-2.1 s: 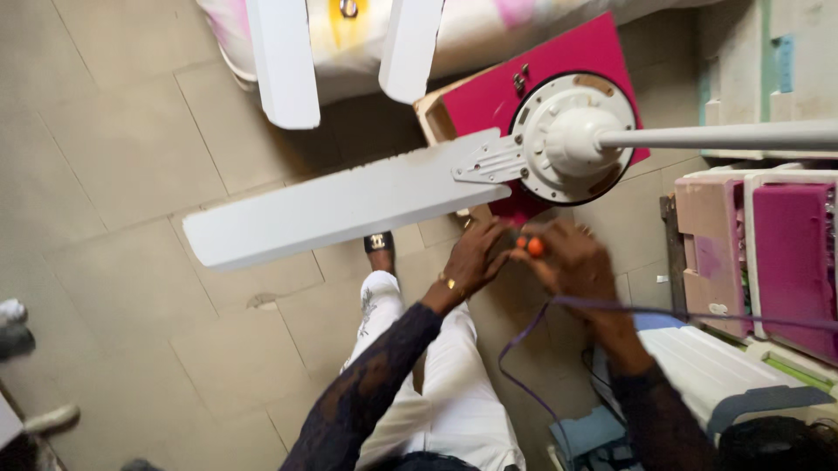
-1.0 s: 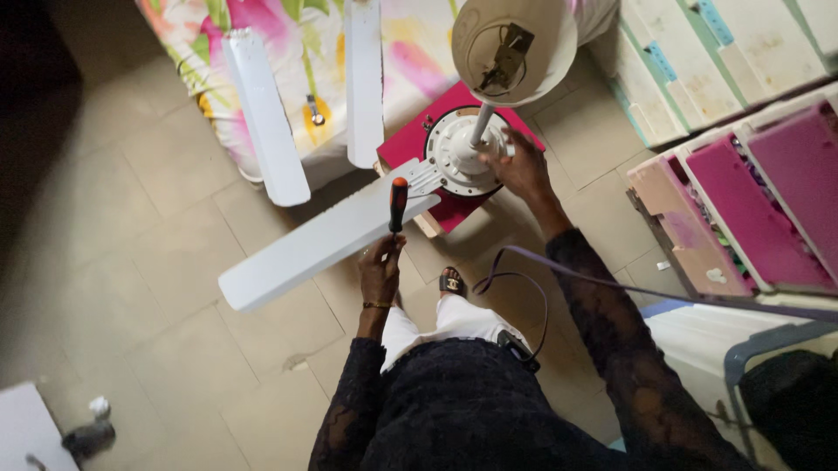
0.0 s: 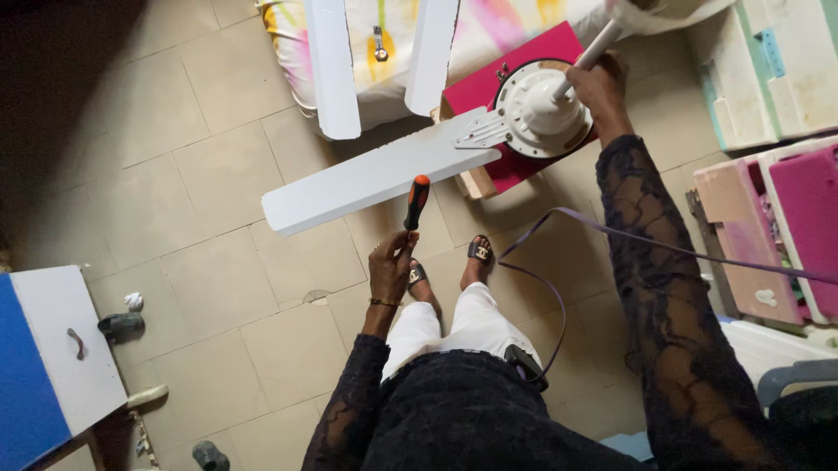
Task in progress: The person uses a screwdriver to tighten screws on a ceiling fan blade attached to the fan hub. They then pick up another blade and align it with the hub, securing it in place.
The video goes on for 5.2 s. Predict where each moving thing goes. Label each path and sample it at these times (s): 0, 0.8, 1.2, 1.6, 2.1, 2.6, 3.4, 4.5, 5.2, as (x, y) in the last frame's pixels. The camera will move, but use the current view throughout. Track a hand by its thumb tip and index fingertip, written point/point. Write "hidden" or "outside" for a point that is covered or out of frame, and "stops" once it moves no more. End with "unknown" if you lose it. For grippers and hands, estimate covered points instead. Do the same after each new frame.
orange and black screwdriver: (412, 217) (398, 196) (456, 117) (470, 125) (468, 145) (479, 173) (475, 194) (443, 200) (419, 141)
white ceiling fan with downrod: (543, 109) (557, 98) (567, 91) (560, 119) (565, 117) (566, 104) (571, 105) (575, 116) (568, 136)
left hand: (414, 239)/(412, 234) (400, 218)/(403, 214) (447, 139)/(447, 142) (459, 142)/(459, 138) (455, 162)/(457, 163) (474, 191)/(475, 194) (479, 218)/(481, 219) (460, 207)/(463, 204) (432, 156)/(438, 156)
right hand: (572, 74)/(582, 69) (558, 90)/(587, 90) (614, 0)/outside (610, 34)/(614, 32) (616, 33)/(619, 32) (620, 40)/(621, 39) (626, 53)/(632, 44) (632, 85)/(633, 65) (591, 111)/(594, 91)

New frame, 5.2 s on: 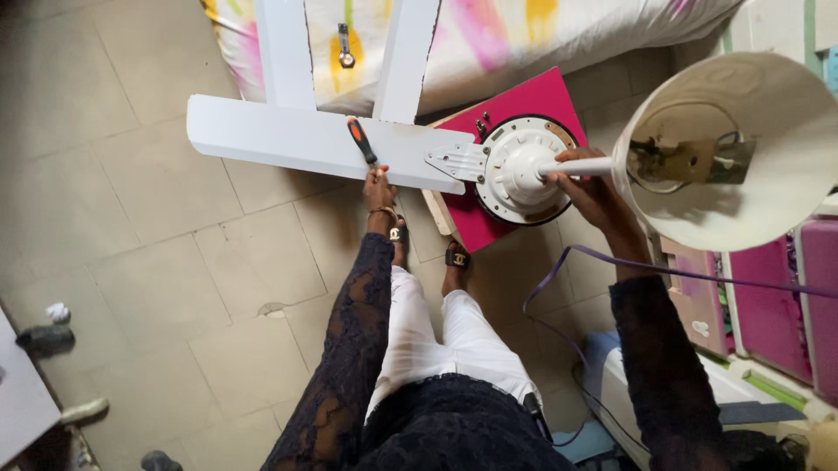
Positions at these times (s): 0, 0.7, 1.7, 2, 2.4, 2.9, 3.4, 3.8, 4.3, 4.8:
orange and black screwdriver: (368, 152) (393, 120) (438, 81) (438, 180) (458, 169) (451, 146) (464, 113) (453, 111) (399, 161) (329, 166)
white ceiling fan with downrod: (526, 170) (512, 172) (508, 160) (515, 159) (515, 169) (511, 169) (505, 168) (505, 165) (504, 163) (501, 191)
left hand: (382, 171)/(388, 171) (404, 144)/(412, 145) (444, 108)/(439, 103) (445, 197)/(448, 197) (467, 192)/(473, 193) (455, 169)/(459, 174) (460, 141)/(463, 145) (453, 137)/(458, 139) (403, 191)/(409, 186) (331, 196)/(333, 187)
right hand: (553, 177)/(559, 158) (524, 184)/(533, 168) (523, 161)/(536, 159) (525, 167)/(533, 152) (529, 169)/(537, 155) (534, 164)/(540, 155) (528, 162)/(540, 161) (525, 158)/(538, 160) (521, 159)/(539, 164) (507, 219)/(515, 218)

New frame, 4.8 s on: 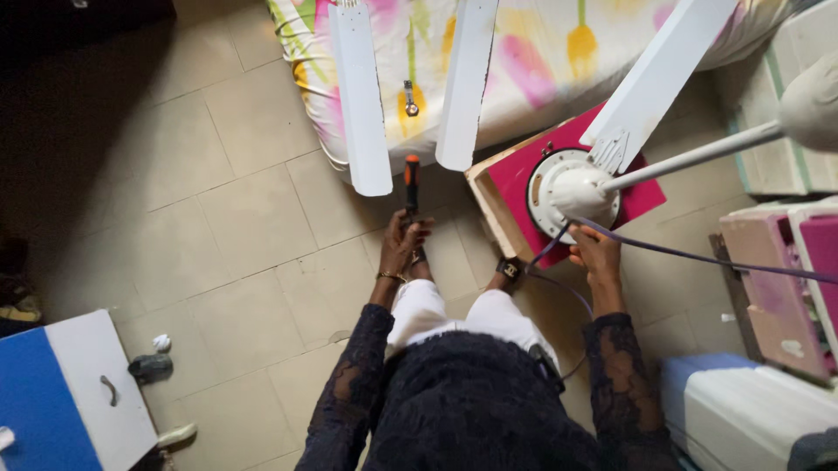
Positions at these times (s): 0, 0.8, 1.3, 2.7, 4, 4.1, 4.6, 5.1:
orange and black screwdriver: (411, 199) (355, 189) (360, 148) (353, 151) (397, 138) (411, 139) (423, 183) (472, 198)
white fan blade with bracket: (469, 72) (469, 72) (469, 72) (429, 38) (520, 61) (544, 56) (522, 169) (538, 233)
left hand: (415, 222)/(415, 216) (367, 214)/(352, 185) (374, 158)/(370, 146) (371, 151)/(363, 153) (407, 115)/(406, 114) (426, 120)/(426, 130) (445, 169)/(422, 193) (485, 206)/(460, 211)
right hand: (572, 229)/(580, 229) (456, 166)/(458, 164) (442, 132)/(450, 133) (430, 135)/(449, 113) (461, 190)/(459, 188) (448, 204)/(446, 202) (439, 254)/(436, 244) (480, 179)/(490, 165)

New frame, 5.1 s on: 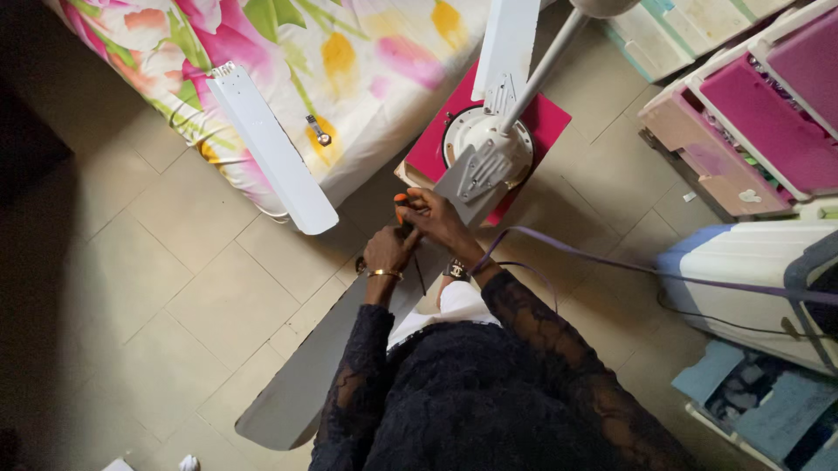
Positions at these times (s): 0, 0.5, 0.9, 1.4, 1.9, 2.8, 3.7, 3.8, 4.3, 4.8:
orange and black screwdriver: (409, 229) (509, 166) (551, 175) (534, 224) (522, 275) (503, 265) (508, 271) (507, 267) (497, 250) (485, 227)
white fan blade with bracket: (380, 290) (412, 309) (375, 314) (310, 281) (310, 260) (322, 238) (326, 232) stops
left hand: (423, 230)/(408, 242) (443, 250)/(431, 253) (383, 247)/(374, 251) (347, 229)/(341, 232) (362, 222)/(354, 221) (369, 216)/(360, 219) (373, 218)/(364, 222) (374, 218)/(365, 219) (377, 221)/(370, 220) (378, 222)/(372, 223)
right hand: (402, 213)/(409, 193) (497, 146)/(496, 129) (536, 148)/(542, 132) (568, 211)/(569, 208) (557, 285)/(553, 280) (498, 268)/(512, 266) (510, 276)/(533, 272) (512, 277)/(527, 274) (461, 153)/(464, 147) (469, 165)/(471, 161)

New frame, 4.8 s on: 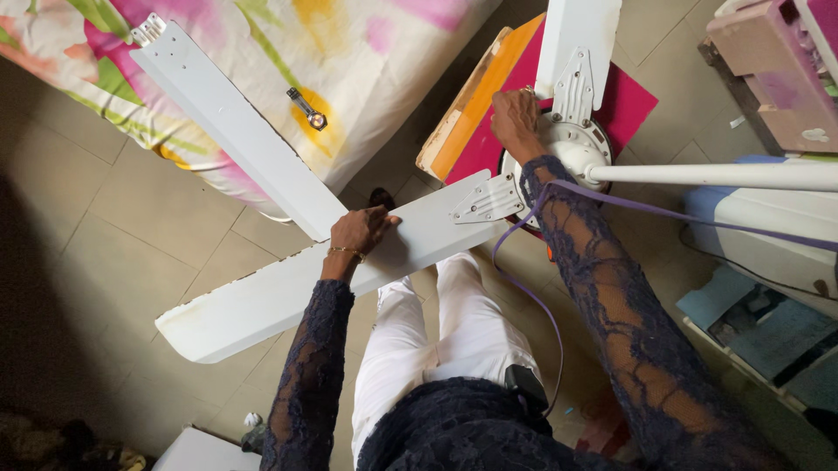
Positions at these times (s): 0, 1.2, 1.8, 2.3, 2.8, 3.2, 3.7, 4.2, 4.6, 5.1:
right hand: (497, 114)/(499, 108) (510, 181)/(507, 174) (508, 175)/(516, 179) (505, 176)/(518, 179) (513, 177)/(512, 178) (514, 179)/(513, 177) (511, 177)/(517, 179) (514, 179)/(514, 180) (498, 135)/(498, 128) (489, 115)/(490, 114)

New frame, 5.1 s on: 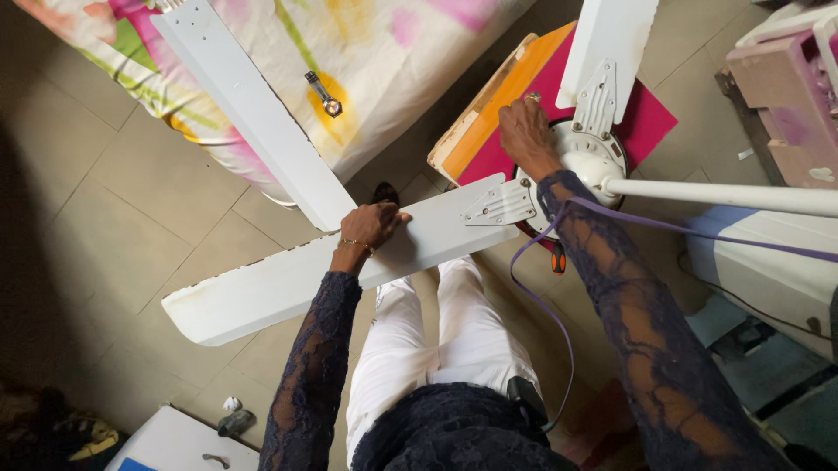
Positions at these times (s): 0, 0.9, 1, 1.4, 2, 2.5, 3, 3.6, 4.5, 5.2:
right hand: (508, 124)/(508, 123) (535, 219)/(538, 214) (537, 219)/(540, 213) (533, 217)/(534, 210) (531, 217)/(530, 210) stops

